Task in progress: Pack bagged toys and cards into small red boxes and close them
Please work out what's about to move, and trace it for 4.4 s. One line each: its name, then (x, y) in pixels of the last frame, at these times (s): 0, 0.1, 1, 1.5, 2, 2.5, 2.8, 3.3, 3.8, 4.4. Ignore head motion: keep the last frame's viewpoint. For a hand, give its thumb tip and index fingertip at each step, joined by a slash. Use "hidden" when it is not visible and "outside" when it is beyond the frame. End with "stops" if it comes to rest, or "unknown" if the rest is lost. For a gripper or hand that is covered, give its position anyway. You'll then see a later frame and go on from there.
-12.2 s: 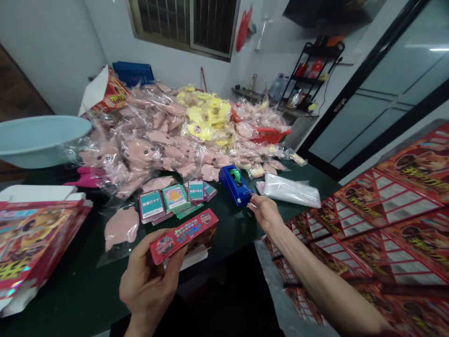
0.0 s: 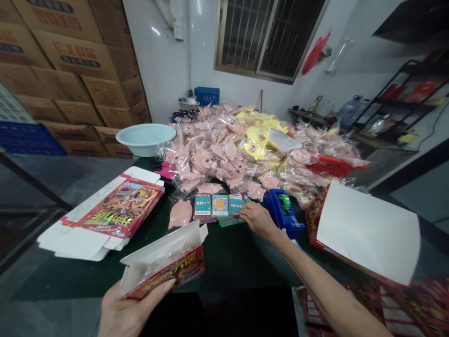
small red printed box: (166, 264) (162, 264) (168, 279) (163, 280) (169, 271) (210, 256) (210, 253) (213, 255) (212, 256) (217, 247)
bagged pink toy: (165, 263) (162, 262) (163, 282) (160, 283) (166, 273) (209, 256) (208, 251) hidden hidden hidden
colorful picture card: (220, 204) (220, 204) (218, 203) (219, 203) (229, 183) (260, 217) (244, 229) (219, 256) (218, 256) hidden
left hand: (171, 281)/(161, 273) (168, 282)/(158, 274) (166, 296)/(158, 291) (167, 293)/(161, 275) (171, 290)/(162, 283) (202, 278)/(202, 263) (202, 275)/(201, 257) (204, 274)/(201, 261) (208, 276)/(204, 244) (201, 266)/(198, 254)
right hand: (242, 212)/(240, 215) (244, 212)/(241, 216) (220, 216)/(221, 208) (221, 212)/(222, 212) (231, 191)/(226, 193) (274, 208)/(268, 197) (246, 233)/(239, 235) (242, 250)/(224, 250) (239, 254)/(221, 263) (249, 247)/(254, 226)

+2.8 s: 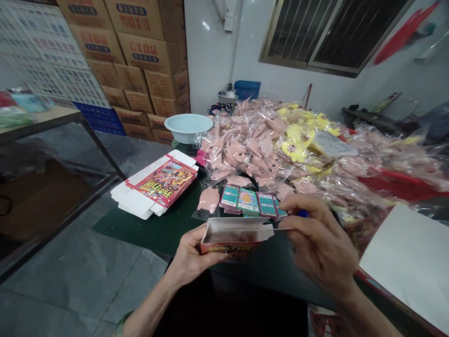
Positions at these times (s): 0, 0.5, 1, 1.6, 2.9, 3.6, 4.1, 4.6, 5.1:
small red printed box: (235, 239) (237, 242) (237, 243) (245, 235) (249, 243) (244, 235) (255, 231) (255, 232) (260, 232)
colorful picture card: (281, 223) (250, 241) (246, 242) hidden hidden hidden hidden hidden hidden
left hand: (225, 255)/(226, 239) (228, 255)/(225, 243) (231, 258)/(230, 229) (225, 247)/(227, 234) (229, 237)/(232, 232) (234, 248)/(233, 236) (245, 240)/(244, 233) stops
right hand: (283, 227)/(275, 227) (276, 243)/(256, 237) (268, 246)/(249, 250) (278, 244)/(287, 225) (272, 243)/(266, 237) (264, 257)/(266, 241) (332, 229)/(333, 235) (337, 232)/(338, 241) (326, 245)/(325, 253)

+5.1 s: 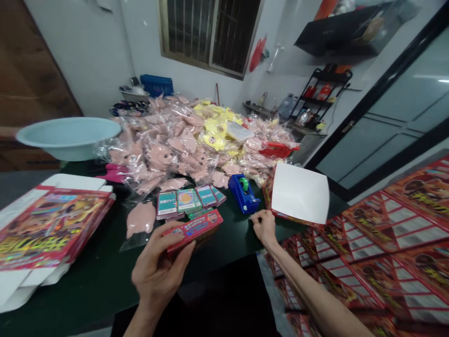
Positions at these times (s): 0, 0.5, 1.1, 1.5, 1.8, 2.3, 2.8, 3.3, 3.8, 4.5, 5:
small red printed box: (195, 230) (195, 240) (199, 237) (232, 251) (334, 194) (310, 182) (307, 186) stops
small red printed box: (46, 225) (46, 225) (46, 225) (46, 225) (46, 225) (46, 225) (46, 225) (20, 244) (85, 237) (195, 227) (203, 225)
left hand: (190, 244)/(183, 240) (190, 247)/(182, 237) (190, 240)/(200, 226) (214, 255)/(231, 241) (277, 222)/(288, 204) (284, 227)/(291, 221) (209, 210)/(217, 196) (59, 247)/(13, 235) (95, 254)/(48, 230) (192, 236)/(183, 227) (180, 231)/(187, 223)
right hand: (253, 209)/(254, 216) (207, 240)/(207, 258) (192, 248)/(194, 270) (241, 256)/(234, 224) (339, 194)/(335, 180) (318, 177)/(315, 171) (275, 171)/(277, 170) (43, 217)/(48, 196) (43, 218)/(50, 227) (216, 214)/(222, 197) (228, 212)/(221, 210)

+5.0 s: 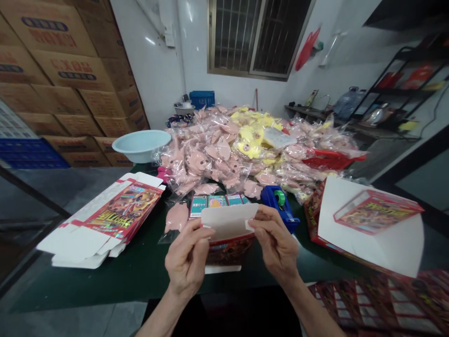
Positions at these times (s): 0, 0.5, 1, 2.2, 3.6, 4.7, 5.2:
small red printed box: (228, 239) (236, 240) (235, 247) (239, 242) (236, 249) (226, 234) (197, 235)
left hand: (206, 239)/(212, 232) (211, 233)/(213, 238) (222, 245)/(227, 238) (228, 244)/(223, 227) (230, 245)/(227, 234) (192, 236)/(185, 218) (192, 248)/(190, 229)
right hand: (257, 229)/(248, 226) (265, 232)/(257, 228) (261, 242)/(256, 235) (292, 213)/(292, 214) (254, 255)/(253, 269) (257, 232)/(260, 241) (214, 159)/(223, 151)

